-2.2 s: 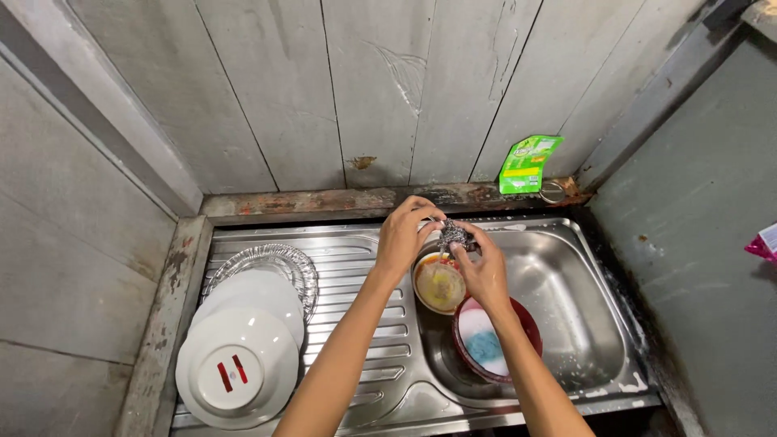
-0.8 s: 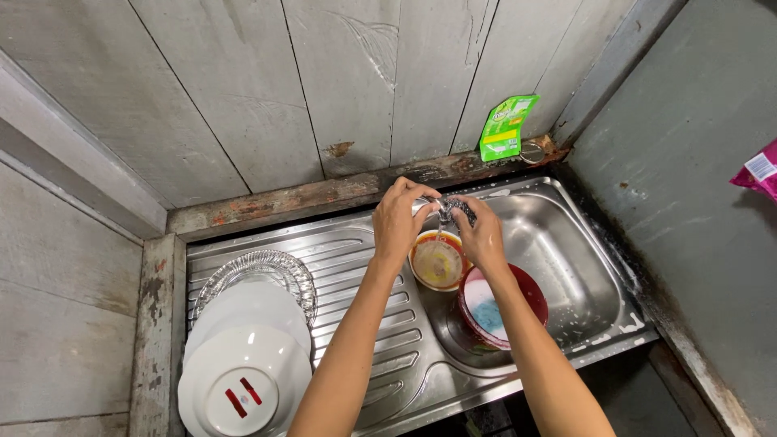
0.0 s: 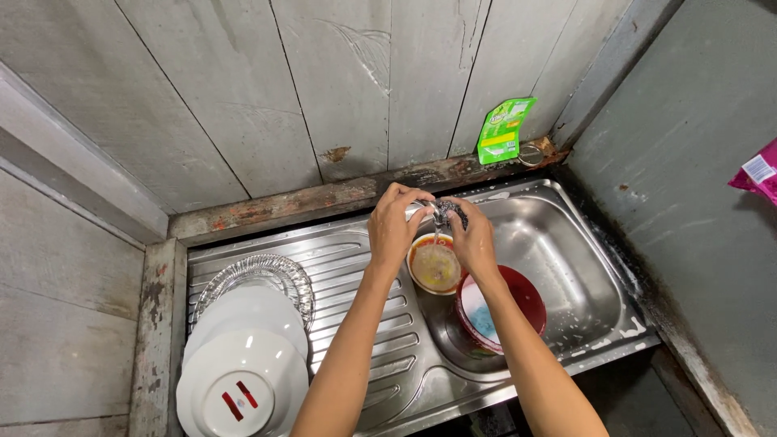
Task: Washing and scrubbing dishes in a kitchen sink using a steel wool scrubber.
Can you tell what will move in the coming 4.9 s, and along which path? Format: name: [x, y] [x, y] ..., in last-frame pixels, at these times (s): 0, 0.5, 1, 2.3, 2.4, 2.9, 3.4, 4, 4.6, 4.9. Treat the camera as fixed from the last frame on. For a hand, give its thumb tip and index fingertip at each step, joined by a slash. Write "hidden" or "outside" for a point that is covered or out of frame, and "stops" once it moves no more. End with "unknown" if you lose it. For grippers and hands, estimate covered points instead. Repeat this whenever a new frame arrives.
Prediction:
steel wool scrubber: [453, 215] [449, 211] [447, 206] [439, 209] [449, 207] [457, 213] [454, 225] [449, 227] [445, 237] [441, 227]
left hand: [433, 208]/[428, 195] [434, 202]/[430, 190] [430, 201]/[425, 188] [434, 200]/[427, 184] [433, 200]/[426, 184] [437, 203]/[432, 188] [437, 203]/[433, 187] [433, 205]/[430, 189] [430, 206]/[430, 192] [437, 227]/[431, 206]
right hand: [449, 213]/[446, 199] [453, 206]/[442, 197] [447, 200]/[431, 201] [440, 203]/[425, 199] [445, 207]/[431, 201] [457, 217]/[451, 202] [451, 227]/[457, 210] [438, 233]/[448, 217] [438, 244]/[443, 221] [439, 239]/[449, 216]

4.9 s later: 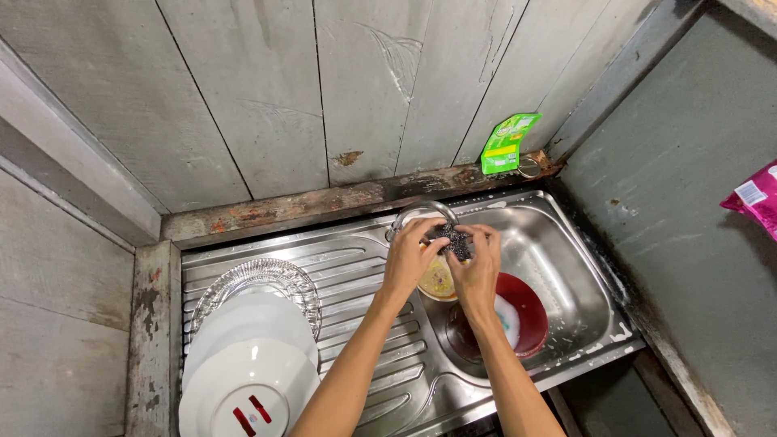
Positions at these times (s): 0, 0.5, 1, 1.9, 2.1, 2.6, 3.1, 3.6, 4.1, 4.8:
steel wool scrubber: [452, 240] [448, 241] [446, 241] [451, 238] [445, 233] [459, 212] [444, 197] [421, 192] [393, 207] [403, 198]
left hand: [448, 240]/[443, 220] [432, 232]/[433, 228] [435, 241]/[433, 227] [439, 243]/[438, 228] [432, 230]/[433, 219] [459, 225]/[451, 199] [439, 196]/[439, 182] [420, 191]/[412, 180] [392, 213]/[387, 205] [403, 207]/[396, 198]
right hand: [448, 252]/[460, 230] [448, 249]/[459, 239] [449, 251]/[461, 236] [459, 246]/[465, 238] [446, 245]/[454, 237] [471, 215]/[469, 198] [453, 195]/[449, 194] [428, 189]/[424, 192] [400, 200]/[389, 201] [413, 195]/[396, 194]

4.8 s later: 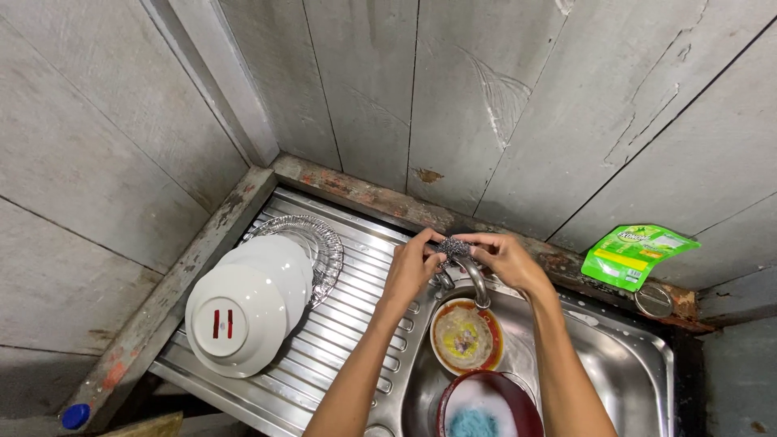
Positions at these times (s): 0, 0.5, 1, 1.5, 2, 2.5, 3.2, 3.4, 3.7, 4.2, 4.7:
right hand: [469, 251]/[455, 240] [473, 255]/[459, 237] [467, 256]/[458, 237] [471, 260]/[462, 241] [480, 264]/[471, 243] [483, 259]/[472, 241] [470, 264]/[458, 242] [472, 261]/[461, 239] [466, 261]/[458, 240] stops

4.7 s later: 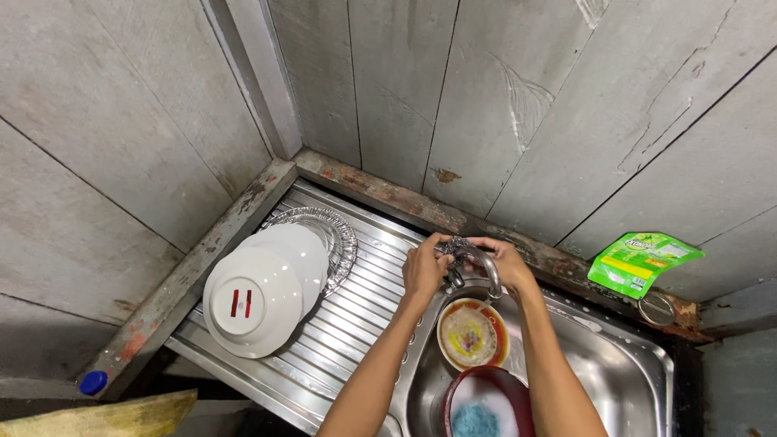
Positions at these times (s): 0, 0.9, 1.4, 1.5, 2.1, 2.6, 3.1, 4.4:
steel wool scrubber: [454, 248] [467, 244] [478, 255] [487, 266] [453, 244] [499, 286] [450, 247] [466, 243]
left hand: [452, 257]/[448, 238] [457, 262]/[454, 237] [469, 270]/[465, 244] [472, 281]/[470, 254] [447, 257]/[444, 234] [484, 295]/[485, 277] [444, 257]/[437, 239] [458, 258]/[452, 240]
right hand: [471, 255]/[467, 240] [486, 252]/[475, 236] [496, 261]/[485, 245] [503, 273]/[493, 255] [472, 252]/[462, 238] [513, 281]/[503, 271] [469, 249]/[463, 239] [480, 256]/[474, 239]

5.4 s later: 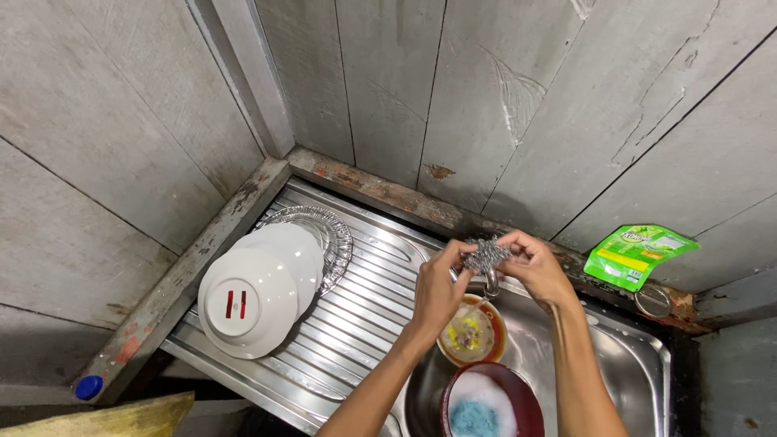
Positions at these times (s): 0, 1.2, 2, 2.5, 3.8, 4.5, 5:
steel wool scrubber: [486, 256] [453, 248] [486, 261] [453, 248] [486, 266] [451, 252] [491, 273]
left hand: [468, 271]/[467, 248] [446, 255]/[446, 237] [469, 277]/[474, 257] [447, 265]/[443, 246] [478, 282]/[484, 265] [445, 257]/[442, 244] [471, 281]/[487, 271]
right hand: [497, 262]/[495, 248] [462, 257]/[458, 232] [504, 264]/[499, 245] [468, 257]/[461, 239] [513, 259]/[508, 254] [467, 254]/[463, 244] [512, 277]/[510, 271]

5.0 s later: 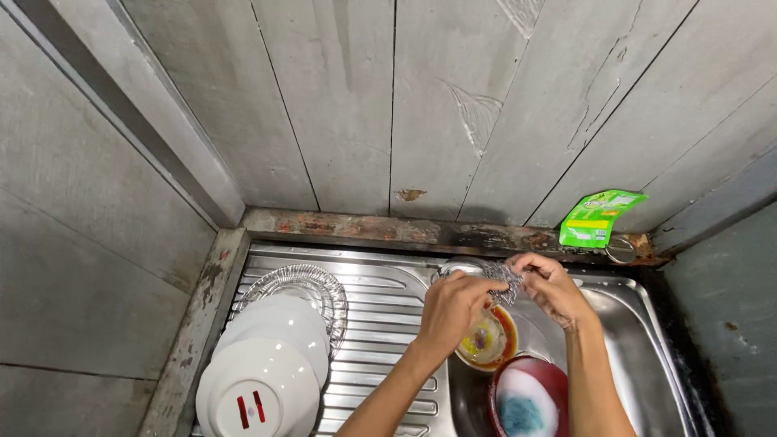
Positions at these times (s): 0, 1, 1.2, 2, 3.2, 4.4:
steel wool scrubber: [501, 280] [494, 281] [473, 260] [499, 276] [461, 258] [448, 264]
left hand: [492, 299]/[505, 286] [488, 302]/[499, 286] [472, 281]/[469, 261] [497, 294]/[508, 282] [465, 275]/[459, 259] [447, 276]/[436, 262]
right hand: [518, 274]/[513, 268] [514, 277]/[508, 269] [486, 251]/[476, 247] [511, 264]/[507, 260] [475, 251]/[465, 248] [461, 254]/[454, 254]

